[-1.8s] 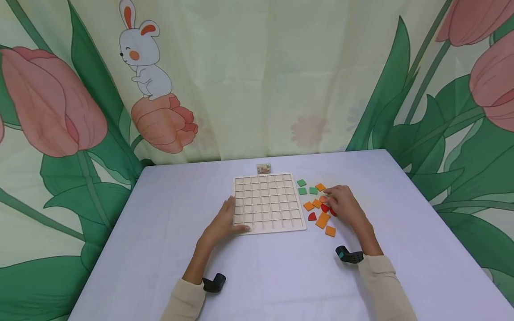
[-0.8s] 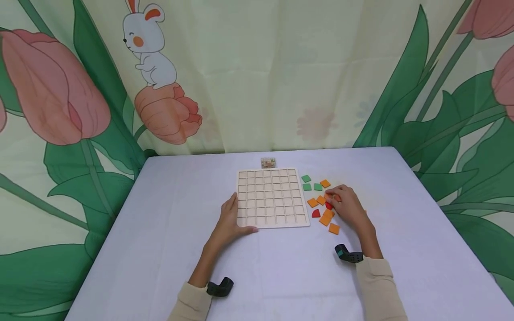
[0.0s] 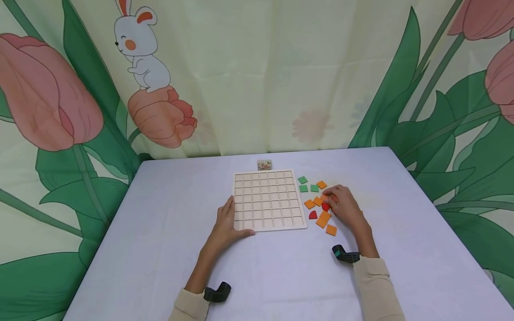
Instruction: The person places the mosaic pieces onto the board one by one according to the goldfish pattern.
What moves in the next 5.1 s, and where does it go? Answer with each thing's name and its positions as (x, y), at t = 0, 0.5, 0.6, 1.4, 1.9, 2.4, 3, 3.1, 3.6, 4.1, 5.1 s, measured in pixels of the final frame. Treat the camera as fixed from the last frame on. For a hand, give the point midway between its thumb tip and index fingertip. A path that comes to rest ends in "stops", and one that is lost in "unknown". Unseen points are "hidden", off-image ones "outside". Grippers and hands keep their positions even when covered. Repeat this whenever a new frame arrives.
round peach-orange mosaic piece: (324, 198) (324, 195) (324, 195) (284, 198) (263, 199) (248, 195) (241, 192) stops
right hand: (328, 198) (328, 196) (327, 195) (286, 198) (265, 199) (250, 195) (242, 192) (242, 191) (241, 191) (241, 191) (262, 183)

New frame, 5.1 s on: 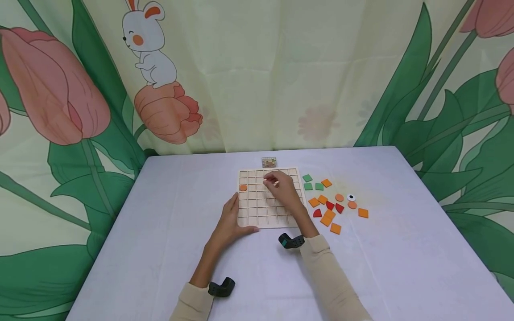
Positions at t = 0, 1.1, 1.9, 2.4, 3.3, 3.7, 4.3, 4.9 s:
round peach-orange mosaic piece: (339, 197) (339, 197) (339, 197) (339, 197) (325, 185) (299, 192) (258, 203) (244, 204)
right hand: (266, 180) (341, 188) (342, 197) (341, 197) (328, 186) (301, 192) (260, 204) (246, 204)

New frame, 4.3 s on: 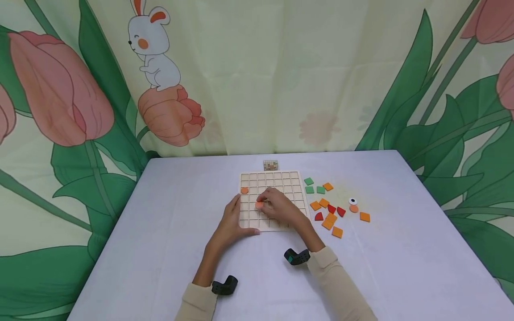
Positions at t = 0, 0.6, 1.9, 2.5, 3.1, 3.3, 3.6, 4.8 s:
round peach-orange mosaic piece: (259, 205) (246, 206) stops
right hand: (261, 207) (247, 206) (247, 206) (254, 204) (287, 195) (304, 190) (330, 187) (356, 211)

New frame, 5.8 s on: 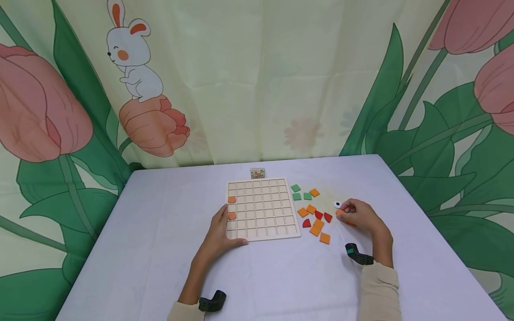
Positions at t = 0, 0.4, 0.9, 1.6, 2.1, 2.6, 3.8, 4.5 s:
round peach-orange mosaic piece: (340, 212) (341, 211) (340, 208) (321, 205) (298, 207) (275, 213) (241, 224) (241, 224)
right hand: (343, 215) (344, 213) (342, 209) (323, 205) (300, 207) (276, 214) (243, 225) (243, 224)

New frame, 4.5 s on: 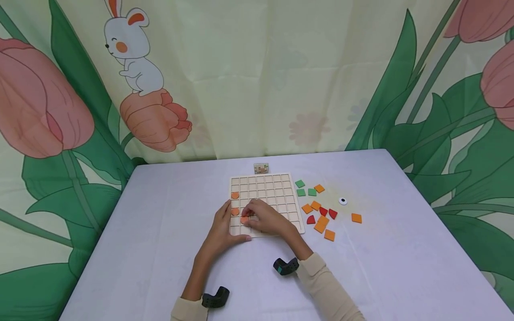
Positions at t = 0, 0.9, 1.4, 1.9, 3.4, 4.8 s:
right hand: (246, 221) (246, 221) (246, 221) (246, 222) (292, 206) (313, 219)

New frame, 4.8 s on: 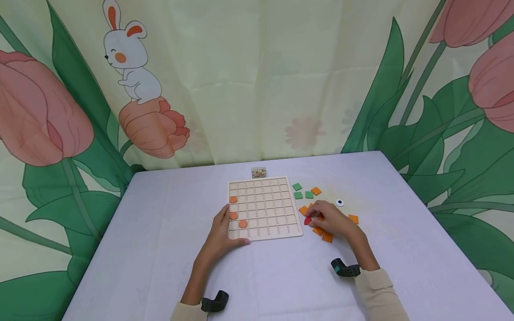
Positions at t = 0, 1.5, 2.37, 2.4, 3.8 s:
red quarter-circle mosaic piece: (308, 220) (306, 219) (286, 210) (285, 210) (252, 199)
right hand: (311, 221) (310, 221) (289, 211) (288, 211) (255, 200)

